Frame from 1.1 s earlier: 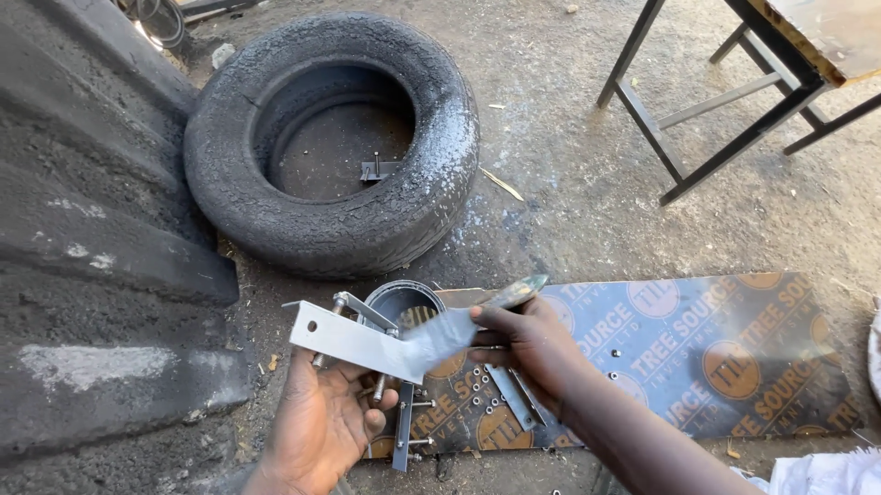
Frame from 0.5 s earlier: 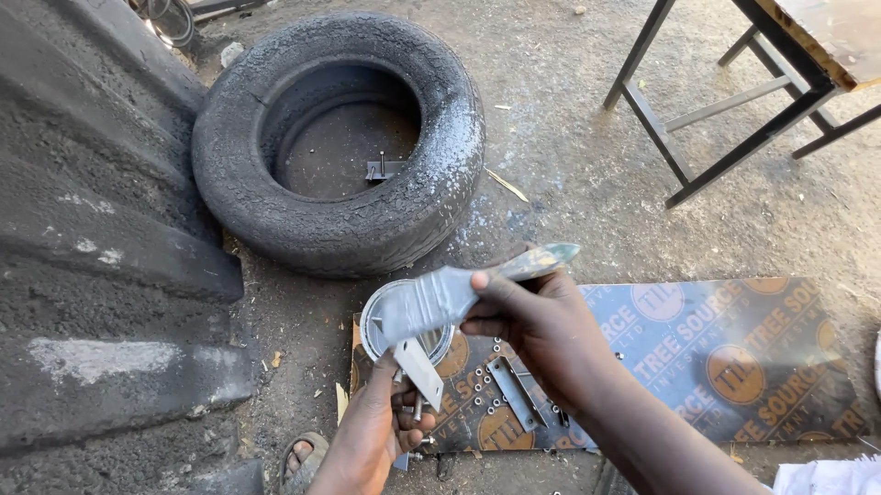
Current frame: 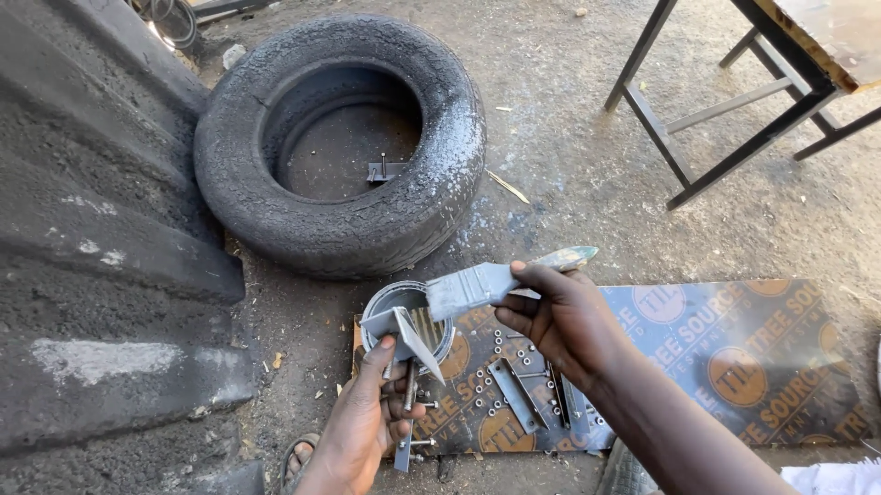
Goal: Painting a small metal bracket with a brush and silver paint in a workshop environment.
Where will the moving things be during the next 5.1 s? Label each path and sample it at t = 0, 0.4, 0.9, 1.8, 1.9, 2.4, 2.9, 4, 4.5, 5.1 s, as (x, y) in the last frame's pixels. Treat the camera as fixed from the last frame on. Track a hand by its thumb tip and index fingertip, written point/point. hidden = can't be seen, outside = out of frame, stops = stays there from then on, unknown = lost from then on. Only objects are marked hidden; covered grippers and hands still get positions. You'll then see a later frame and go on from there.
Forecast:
silver metal bracket with bolts: (406, 344) (404, 355) (415, 368) (361, 336) (371, 338) (392, 436) (409, 425) (442, 410) (443, 408) (433, 412)
flat paintbrush: (505, 279) (482, 307) (486, 287) (490, 300) (517, 283) (527, 268) (513, 359) (495, 390) (508, 384) (504, 389)
left hand: (386, 340)/(418, 367) (371, 348)/(418, 349) (389, 346)/(419, 374) (308, 327)/(381, 329) (333, 336)/(386, 344) (402, 438)/(357, 427) (421, 441)/(381, 400) (453, 448)/(417, 384) (454, 443)/(417, 385) (432, 447)/(420, 381)
right hand: (515, 267)/(511, 273) (484, 297)/(500, 293) (496, 276)/(512, 271) (487, 295)/(487, 291) (512, 276)/(517, 277) (520, 263)/(524, 265) (496, 343)/(485, 342) (443, 384)/(473, 391) (454, 383)/(460, 383) (453, 394)/(464, 396)

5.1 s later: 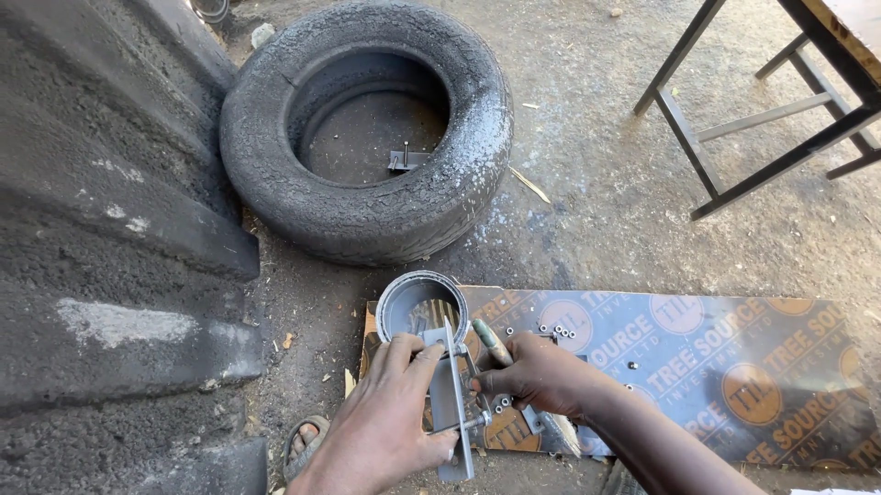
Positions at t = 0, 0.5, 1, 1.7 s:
silver metal bracket with bolts: (452, 403) (453, 392) (457, 385) (592, 321)
flat paintbrush: (524, 386) (525, 382) (530, 376) (646, 327)
left hand: (449, 437)/(440, 371) (450, 434)/(443, 337) (434, 382)/(413, 333) (451, 386)/(431, 341)
right hand: (472, 387)/(483, 389) (479, 381)/(486, 388) (478, 373)/(491, 381) (615, 321)/(624, 327)

